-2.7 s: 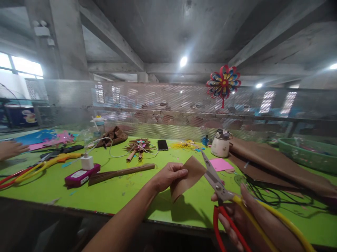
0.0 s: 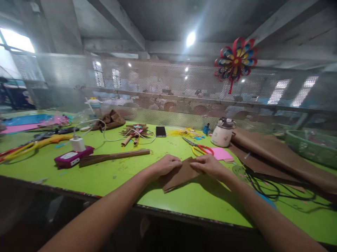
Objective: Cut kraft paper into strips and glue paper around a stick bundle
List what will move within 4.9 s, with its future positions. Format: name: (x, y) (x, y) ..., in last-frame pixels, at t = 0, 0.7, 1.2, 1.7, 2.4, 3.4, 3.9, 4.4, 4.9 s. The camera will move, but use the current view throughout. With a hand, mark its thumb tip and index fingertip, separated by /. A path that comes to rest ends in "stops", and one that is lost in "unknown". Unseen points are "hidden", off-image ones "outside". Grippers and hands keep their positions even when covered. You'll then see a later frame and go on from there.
kraft paper strip: (178, 176) (179, 167) (180, 160) (182, 163) (180, 162) stops
kraft paper strip: (182, 172) (222, 137) (217, 143) (211, 148) (192, 162) (191, 155) stops
left hand: (182, 165)/(176, 169) (181, 165)/(180, 164) (183, 160)/(182, 159) (185, 159)/(181, 163) (182, 161)/(185, 159) (185, 156)/(181, 157) (187, 154)/(184, 158) (186, 159)/(182, 159) (186, 155)/(182, 158)
right hand: (191, 165)/(200, 173) (220, 141)/(218, 145) unknown

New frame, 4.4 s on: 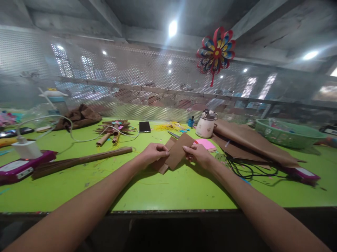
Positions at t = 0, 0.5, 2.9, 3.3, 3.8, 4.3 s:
kraft paper strip: (164, 158) (164, 157) (165, 145) (166, 146) (161, 155) (172, 152)
kraft paper strip: (179, 151) (178, 150) (200, 138) stops
left hand: (172, 154)/(168, 155) (171, 150)/(168, 154) (167, 150)/(168, 143) (165, 145)/(167, 143) (161, 137)/(164, 140) (162, 152)/(158, 154)
right hand: (183, 147)/(186, 155) (184, 147)/(186, 153) (197, 130)/(197, 131) (168, 153)/(170, 155) (166, 166)/(169, 166) (184, 146)/(183, 144)

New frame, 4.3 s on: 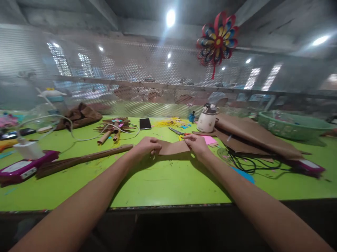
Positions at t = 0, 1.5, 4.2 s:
kraft paper strip: (172, 148) (167, 154) (167, 149)
blue paper strip: (243, 175) (234, 170) (221, 156)
large kraft paper sheet: (252, 137) (252, 137) (249, 125)
left hand: (162, 148)/(158, 150) (162, 153)/(168, 152) (163, 147)/(165, 144)
right hand: (184, 141)/(183, 140) (237, 169)/(233, 168) (271, 120)/(273, 120)

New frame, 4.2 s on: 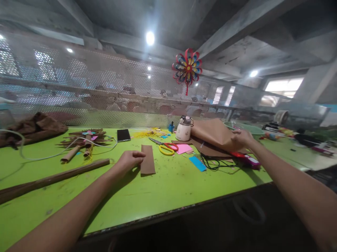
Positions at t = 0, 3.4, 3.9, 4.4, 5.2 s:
kraft paper strip: (148, 160) (148, 160) (151, 156) (151, 161) (154, 149)
large kraft paper sheet: (216, 135) hidden (210, 140) stops
left hand: (145, 160)/(146, 157) (146, 160)/(147, 163) (147, 162)/(147, 156) (153, 159)/(148, 168) (153, 161)/(150, 168)

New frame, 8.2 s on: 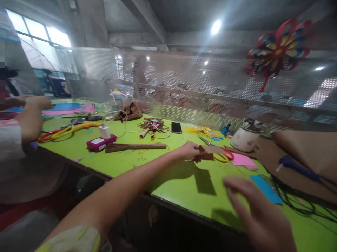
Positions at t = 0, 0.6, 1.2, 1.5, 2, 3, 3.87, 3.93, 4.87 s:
kraft paper strip: (209, 152) (201, 150) (221, 142) (214, 147) (207, 150) (201, 166) (206, 177) stops
brown stick bundle: (136, 147) (136, 147) (136, 147) (139, 147) (174, 121) (265, 122) (209, 170) (209, 169) (233, 164)
left hand: (205, 152)/(202, 158) (201, 152)/(197, 155) (182, 148)/(178, 153) (137, 148)/(138, 146) (169, 122)/(169, 123) (256, 125)/(254, 125) (209, 174)/(209, 172) (209, 173)/(209, 171) (224, 163)/(221, 164)
right hand: (228, 189)/(224, 171) (207, 156)/(206, 160) (220, 160)/(217, 159) (214, 162)/(211, 162) (216, 163)/(210, 161) (210, 180)/(203, 181) (238, 192)/(238, 200) (240, 189)/(240, 196) unknown

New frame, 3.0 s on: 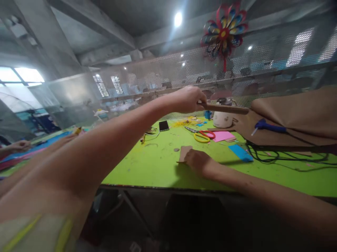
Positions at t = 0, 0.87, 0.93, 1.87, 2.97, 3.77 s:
kraft paper strip: (184, 154) (190, 162) stops
brown stick bundle: (203, 106) (180, 155) (180, 154) (184, 141) (176, 146) (177, 154)
left hand: (202, 109)/(205, 108) (188, 158)/(190, 157) (188, 157)/(190, 156) (191, 145)/(192, 147) (179, 152)/(183, 150) (182, 157)/(183, 158)
right hand: (192, 163)/(188, 165) (209, 165)/(212, 171) (211, 162)/(213, 167) unknown

